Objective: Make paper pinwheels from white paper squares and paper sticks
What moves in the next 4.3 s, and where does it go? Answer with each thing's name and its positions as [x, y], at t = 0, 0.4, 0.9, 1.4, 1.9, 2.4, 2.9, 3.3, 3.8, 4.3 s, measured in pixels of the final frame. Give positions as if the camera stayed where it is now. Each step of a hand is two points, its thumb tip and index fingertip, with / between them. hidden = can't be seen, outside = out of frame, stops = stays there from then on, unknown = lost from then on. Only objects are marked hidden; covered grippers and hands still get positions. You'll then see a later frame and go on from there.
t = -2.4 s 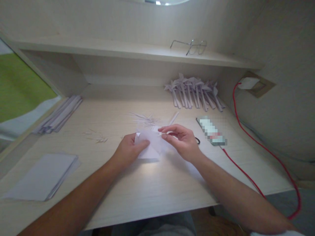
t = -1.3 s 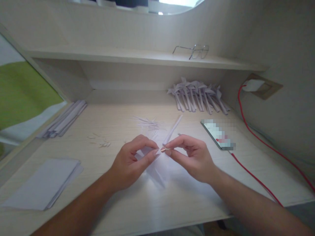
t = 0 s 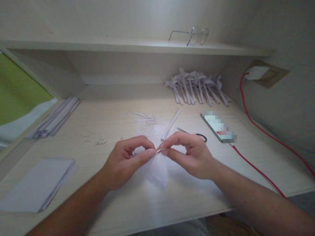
white cut paper square (pinwheel head): [155, 161] [152, 165] [152, 155] [152, 155] [153, 156] [153, 153] [151, 151] [153, 152] [151, 146] [150, 143]
small wooden toothpick: [159, 151] [157, 151] [158, 146] [157, 146] [157, 147] [158, 144] [157, 146] [157, 146] [160, 139] [160, 137]
left hand: [156, 150]/[154, 159] [155, 149]/[157, 155] [151, 148]/[154, 148] [151, 146]/[154, 146] [151, 147]/[154, 148] [151, 147]/[155, 148] [151, 146]/[155, 147] [153, 148]/[155, 149] [144, 134]/[138, 121] [142, 133]/[144, 132]
right hand: [165, 151]/[161, 152] [160, 153]/[160, 151] [162, 146]/[160, 148] [162, 145]/[158, 146] [161, 148]/[161, 149] [163, 146]/[162, 141] [163, 144]/[159, 142] [158, 150]/[156, 147] [160, 140]/[162, 138] [160, 140]/[163, 137]

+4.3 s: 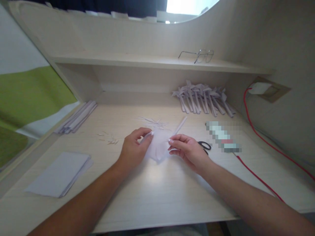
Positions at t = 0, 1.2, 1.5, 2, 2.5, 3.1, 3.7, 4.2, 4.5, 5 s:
white cut paper square (pinwheel head): [158, 145] [162, 155] [163, 157] [161, 158] [161, 160] stops
small wooden toothpick: [168, 140] [165, 145] [165, 144] [166, 145] stops
left hand: [152, 136]/[153, 135] [160, 144]/[162, 146] [161, 146]/[164, 147] [161, 145]/[164, 146] [161, 146]/[164, 149] [160, 147]/[164, 151] [158, 148]/[162, 148] [159, 150]/[160, 150] stops
right hand: [169, 142]/[171, 141] [170, 147]/[169, 147] [170, 147]/[169, 147] [169, 148]/[168, 148] [169, 149]/[168, 148] [168, 149]/[167, 147] [169, 149]/[167, 149] [169, 149]/[167, 150] [170, 148]/[168, 149] [168, 149]/[169, 148]

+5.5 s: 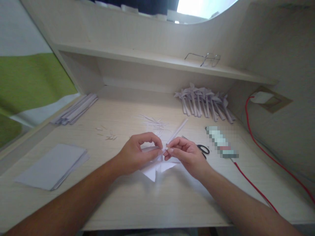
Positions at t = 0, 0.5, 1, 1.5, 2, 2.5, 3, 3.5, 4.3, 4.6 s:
white cut paper square (pinwheel head): [158, 161] [158, 156] [159, 152] [159, 145] [160, 148] [160, 150] [161, 150] [161, 149] [162, 152] [163, 153]
left hand: [160, 151]/[162, 151] [159, 147]/[161, 149] [159, 149]/[166, 149] [151, 137]/[151, 126] [154, 140]/[159, 139] [156, 144]/[163, 144] [158, 145]/[162, 146] [157, 143]/[164, 144] [160, 146]/[165, 148] [161, 147]/[166, 149]

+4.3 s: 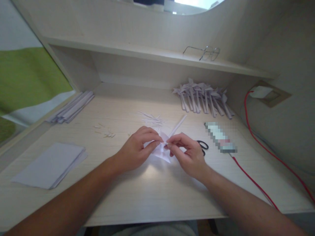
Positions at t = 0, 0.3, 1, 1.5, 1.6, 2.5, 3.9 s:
white cut paper square (pinwheel head): [161, 148] [162, 150] [161, 152] [160, 151] [158, 153] [160, 141] [160, 146]
left hand: [159, 142]/[164, 144] [160, 143]/[165, 146] [162, 145]/[165, 149] [159, 144]/[162, 146] [160, 145]/[163, 147] [155, 134]/[150, 136] [157, 143]/[163, 142]
right hand: [170, 145]/[168, 145] [170, 145]/[169, 146] [168, 147]/[166, 147] [166, 147]/[167, 147] [165, 150]/[166, 147] [171, 143]/[168, 139] [168, 146]/[165, 144]

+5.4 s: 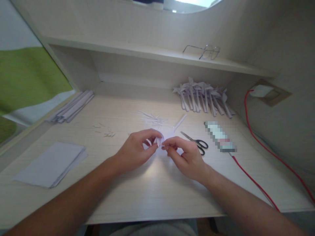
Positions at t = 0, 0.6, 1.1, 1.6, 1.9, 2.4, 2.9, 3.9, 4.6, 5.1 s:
left hand: [157, 144]/[164, 140] [155, 139]/[159, 132] [153, 140]/[160, 140] [159, 143]/[165, 141] [159, 143]/[165, 140] [157, 140]/[159, 141] [154, 138]/[159, 134] [160, 143]/[165, 139] [162, 145]/[163, 145] [157, 141]/[163, 136]

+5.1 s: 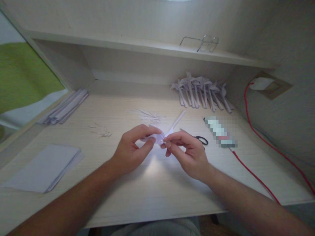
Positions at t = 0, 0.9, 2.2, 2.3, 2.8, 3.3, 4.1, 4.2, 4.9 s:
left hand: [155, 139]/[161, 134] [155, 141]/[161, 141] [157, 145]/[159, 137] [157, 144]/[159, 141] [158, 143]/[161, 137] [155, 142]/[159, 145] stops

